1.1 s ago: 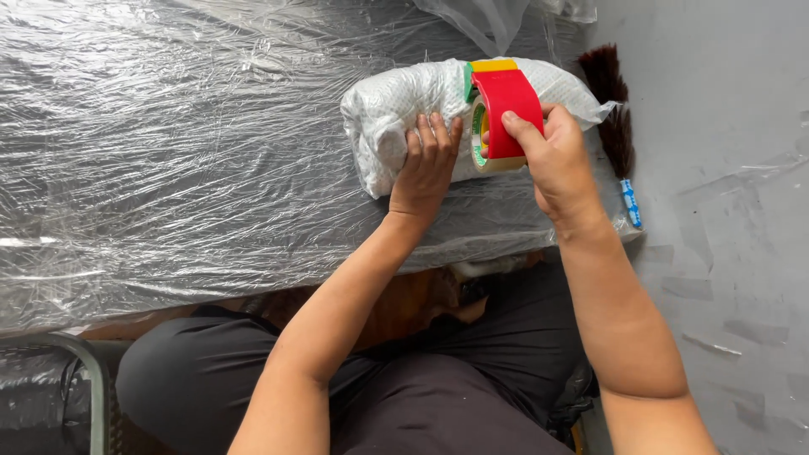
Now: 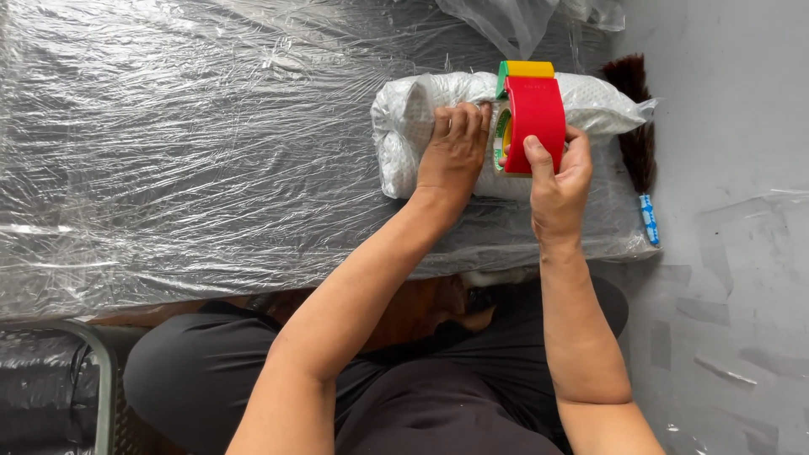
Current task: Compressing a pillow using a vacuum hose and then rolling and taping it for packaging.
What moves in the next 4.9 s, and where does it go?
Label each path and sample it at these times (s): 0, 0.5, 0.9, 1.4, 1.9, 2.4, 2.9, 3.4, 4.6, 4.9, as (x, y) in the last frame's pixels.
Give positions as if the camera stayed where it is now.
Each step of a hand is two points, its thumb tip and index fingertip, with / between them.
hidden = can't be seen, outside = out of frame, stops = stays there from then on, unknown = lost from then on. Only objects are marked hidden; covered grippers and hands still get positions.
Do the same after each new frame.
rolled white pillow in plastic bag: (499, 133) (492, 125) (488, 124) (481, 140) (477, 144) (496, 160) (510, 207) (502, 208) (494, 205) (495, 205)
red and yellow tape dispenser: (528, 120) (526, 178) (522, 227) (528, 276) (507, 273) (505, 280) (522, 320) (495, 343) (612, 208) (638, 191)
left hand: (471, 141)/(485, 102) (460, 161)/(478, 86) (461, 170)/(472, 77) (453, 183)/(468, 97) (454, 183)/(467, 100) (456, 201)/(484, 120) (464, 223)/(485, 177) (461, 244)/(479, 186) (459, 272)/(471, 175) (452, 279)/(475, 177)
right hand: (538, 135)/(549, 125) (527, 210)/(541, 193) (513, 263)/(524, 242) (509, 320)/(517, 293) (487, 306)/(493, 284) (483, 314)/(487, 294) (494, 362)/(493, 337) (485, 355)/(480, 351) (593, 217)/(622, 201) (511, 332)/(499, 332)

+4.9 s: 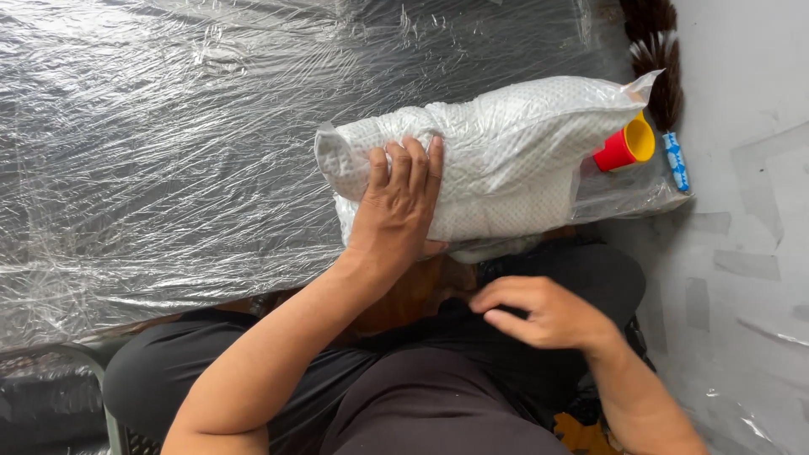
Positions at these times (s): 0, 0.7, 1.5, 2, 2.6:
rolled white pillow in plastic bag: (465, 164) (466, 178) (451, 170) (444, 127) (436, 129)
left hand: (432, 250)/(432, 138) (436, 223)/(436, 173) (418, 201)/(431, 147) (407, 198)/(417, 79) (379, 205)/(344, 87)
right hand: (495, 304)/(484, 303) (434, 211)/(454, 148) (539, 110)/(549, 74) (490, 202)/(537, 84) (472, 207)/(522, 108)

